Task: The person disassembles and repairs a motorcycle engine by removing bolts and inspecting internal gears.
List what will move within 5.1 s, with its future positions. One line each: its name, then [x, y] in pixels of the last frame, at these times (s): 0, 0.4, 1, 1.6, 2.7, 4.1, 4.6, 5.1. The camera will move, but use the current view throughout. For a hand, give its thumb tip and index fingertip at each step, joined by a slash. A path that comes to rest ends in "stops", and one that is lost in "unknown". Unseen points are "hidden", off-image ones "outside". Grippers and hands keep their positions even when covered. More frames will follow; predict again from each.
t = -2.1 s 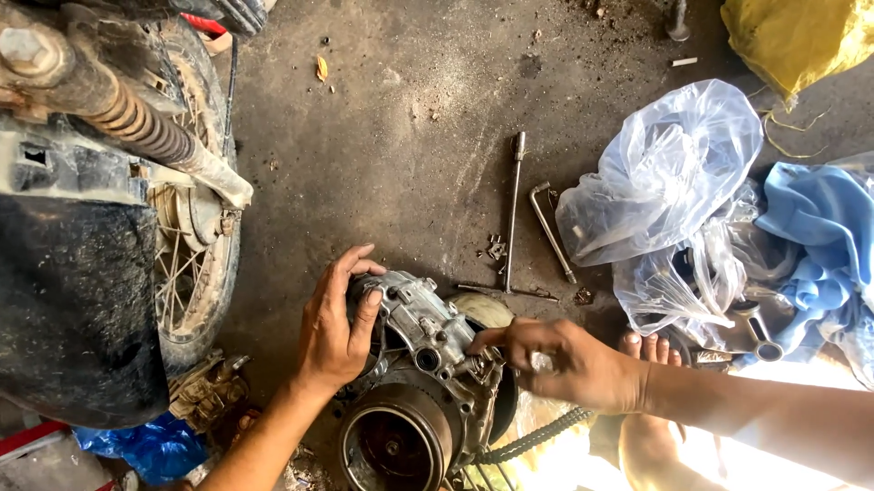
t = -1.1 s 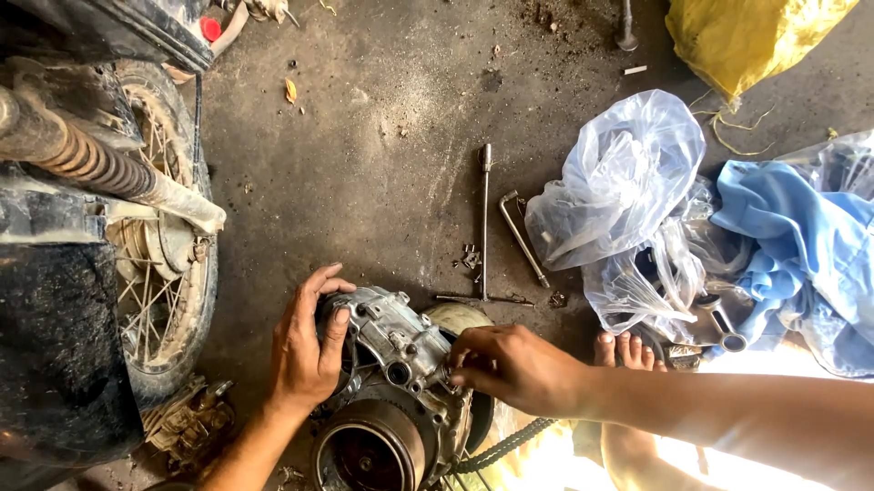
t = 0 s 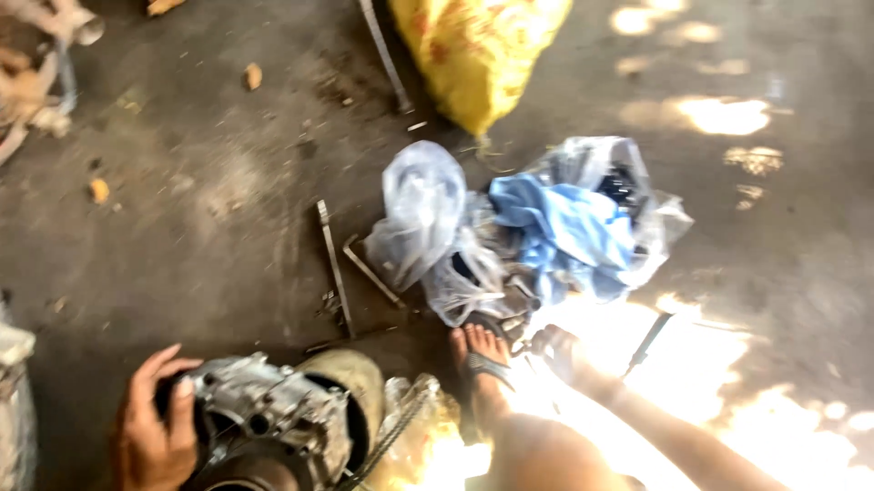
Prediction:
metal engine crankcase: [266, 423] [241, 395] [264, 435] [273, 458] [289, 434] [290, 364] [287, 390] [231, 420]
left hand: [185, 379]/[171, 349] [124, 348]/[117, 327] [183, 386]/[170, 358] [183, 395]/[168, 365] [164, 391]/[220, 391] [147, 374]/[209, 347] [138, 386]/[200, 365] outside/[45, 425]
right hand: [544, 352]/[540, 345] [562, 388]/[566, 383] [462, 279]/[446, 256] [440, 300]/[447, 288] outside [401, 366]/[397, 365] [415, 398]/[406, 383] [421, 453]/[370, 399]

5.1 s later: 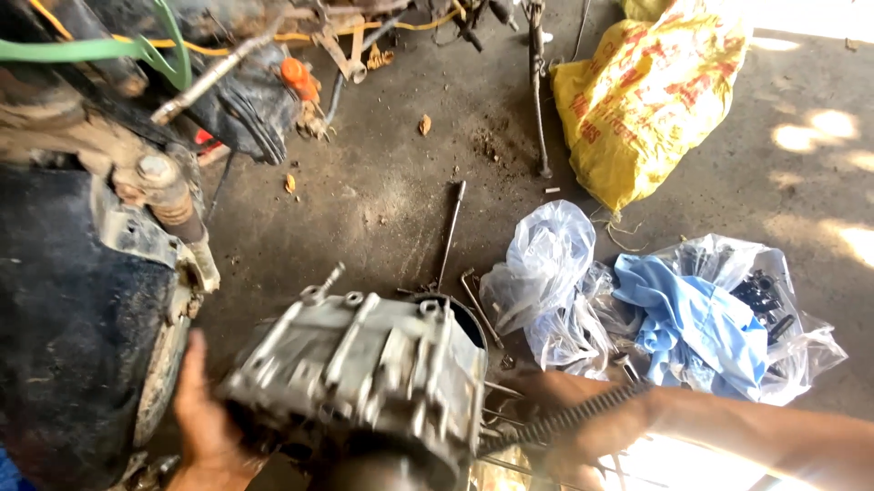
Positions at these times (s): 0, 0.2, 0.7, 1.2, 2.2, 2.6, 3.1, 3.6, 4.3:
metal engine crankcase: [362, 382] [344, 410] [403, 367] [418, 365] [422, 360] [426, 359] stops
light blue cloth: [694, 325] [694, 325] [694, 325] [694, 325] [694, 325] [694, 325] [694, 325] [702, 329] [655, 352]
left hand: [198, 328]/[258, 329] [129, 330]/[252, 292] [302, 313]/[331, 280] [327, 335]/[338, 313] [330, 333]/[317, 311] [344, 340]/[324, 318] [331, 338]/[319, 311] [428, 408]/[436, 386] [677, 386]/[682, 358]
right hand: [539, 463]/[491, 402] [540, 474]/[494, 414] [516, 374]/[509, 330] [509, 353]/[503, 304] [510, 285]/[522, 273] [513, 269]/[509, 254] [674, 280]/[682, 238] [726, 341]/[736, 326] [698, 354]/[706, 329]

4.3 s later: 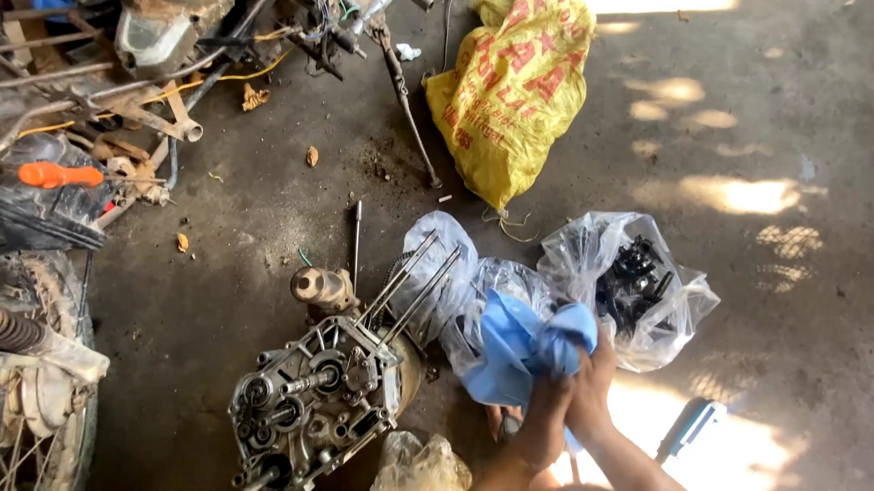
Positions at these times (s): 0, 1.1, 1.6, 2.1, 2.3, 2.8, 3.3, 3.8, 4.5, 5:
light blue cloth: [530, 344] [618, 342] stops
green plastic bag: outside outside outside outside outside outside outside [440, 490] [407, 470] [435, 466]
small stained clear plastic bag: [421, 464] [421, 464] [421, 464] [421, 464] [421, 464] [437, 425] [452, 389] [459, 378] stops
left hand: [549, 372]/[558, 342] [543, 414]/[536, 410] [485, 374]/[445, 345] [509, 425]/[507, 399] [473, 479]/[473, 471] [444, 449]/[445, 441] outside [427, 433]/[430, 423] outside/[410, 461] outside
right hand: [568, 335]/[576, 309] [669, 311]/[665, 305] [527, 338]/[523, 313] [481, 366]/[463, 345] [487, 385]/[473, 360] [464, 454]/[446, 419] [483, 419]/[466, 381] [466, 446]/[450, 414] outside/[420, 490] [481, 427]/[470, 411]

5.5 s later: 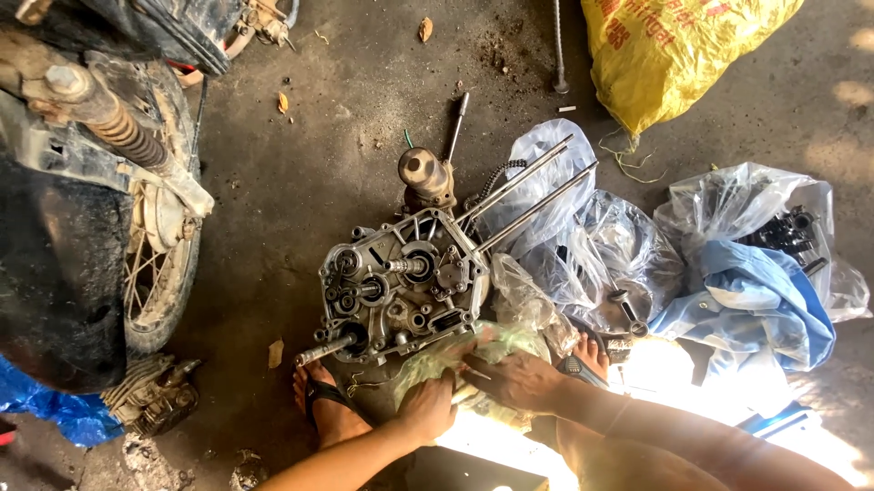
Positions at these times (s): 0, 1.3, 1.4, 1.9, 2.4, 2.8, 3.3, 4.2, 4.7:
long translucent plastic sleeve: hidden [425, 357] [279, 388] [240, 412] [320, 404] outside [297, 463] [279, 368] [463, 335]
gold metal shaft: hidden [427, 369] [285, 403] [240, 414] [259, 287] [211, 467] hidden hidden [283, 308]
left hand: [452, 405]/[444, 375] [169, 365]/[186, 329] [60, 350]/[74, 332] [85, 393]/[57, 380] outside outside [310, 404]/[288, 395] [356, 382]/[328, 372] [206, 331]/[235, 354]
right hand: [492, 381]/[462, 369] [526, 446]/[474, 349] outside/[358, 422] [323, 479]/[320, 372] [361, 374]/[323, 287] [392, 453]/[330, 408] [368, 486]/[371, 430] [331, 434]/[357, 405] [439, 328]/[468, 302]

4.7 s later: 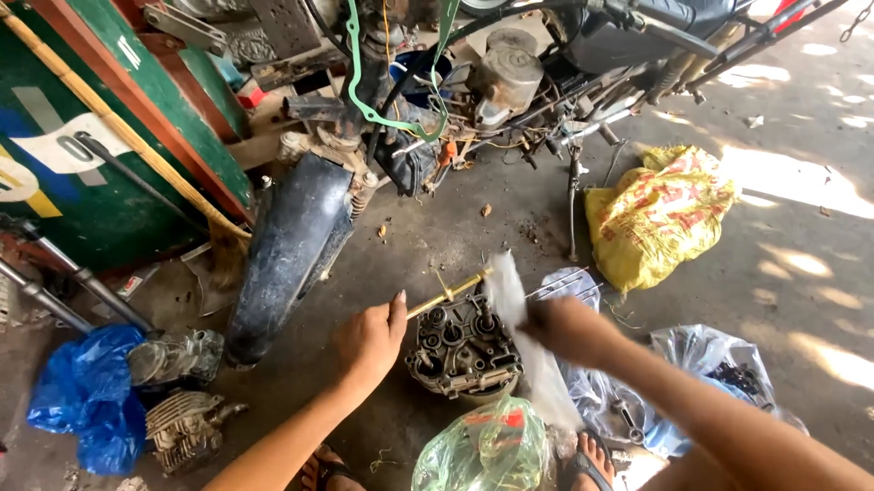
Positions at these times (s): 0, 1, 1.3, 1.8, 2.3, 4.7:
bluish clear plastic bag of dark parts: [567, 293] [567, 293] [567, 293] [567, 293] [611, 248] [586, 279]
clear plastic bag of clutch parts: [608, 396] [608, 396] [608, 396] [608, 396] [608, 396] [634, 350]
gold metal shaft: [440, 297] [506, 265] [455, 288] [473, 316] [492, 329] [561, 476]
left hand: [402, 296]/[396, 324] [449, 276]/[494, 273] [450, 255]/[464, 279] [477, 307]/[482, 335] [497, 335]/[496, 359] [577, 466]/[575, 462]
right hand: [519, 330]/[533, 325] [523, 292]/[528, 274] [523, 350]/[496, 320] [568, 340]/[562, 323] [582, 362]/[586, 357] [647, 427]/[660, 410]

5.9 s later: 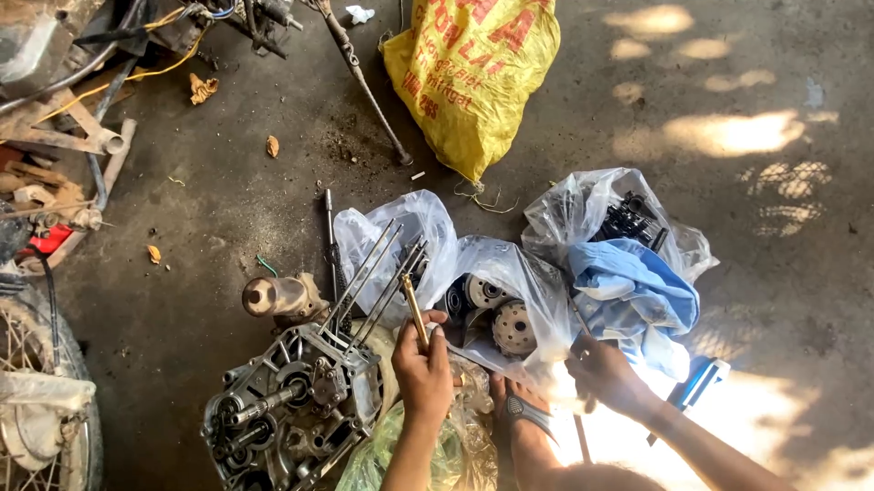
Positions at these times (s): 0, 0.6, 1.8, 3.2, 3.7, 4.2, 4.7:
gold metal shaft: [422, 334] [427, 330] [426, 336] [402, 390] [367, 435] outside outside
black gear shift lever arm: hidden hidden [550, 283] hidden hidden [457, 348] outside
left hand: [440, 330]/[442, 319] [446, 324]/[445, 290] [431, 334]/[429, 305] [406, 374]/[431, 363] [373, 457]/[395, 438] outside outside
right hand: [563, 353]/[569, 358] [563, 312]/[572, 295] [555, 290]/[575, 267] [487, 267]/[482, 257] [478, 267]/[498, 259] [463, 360]/[453, 308] outside

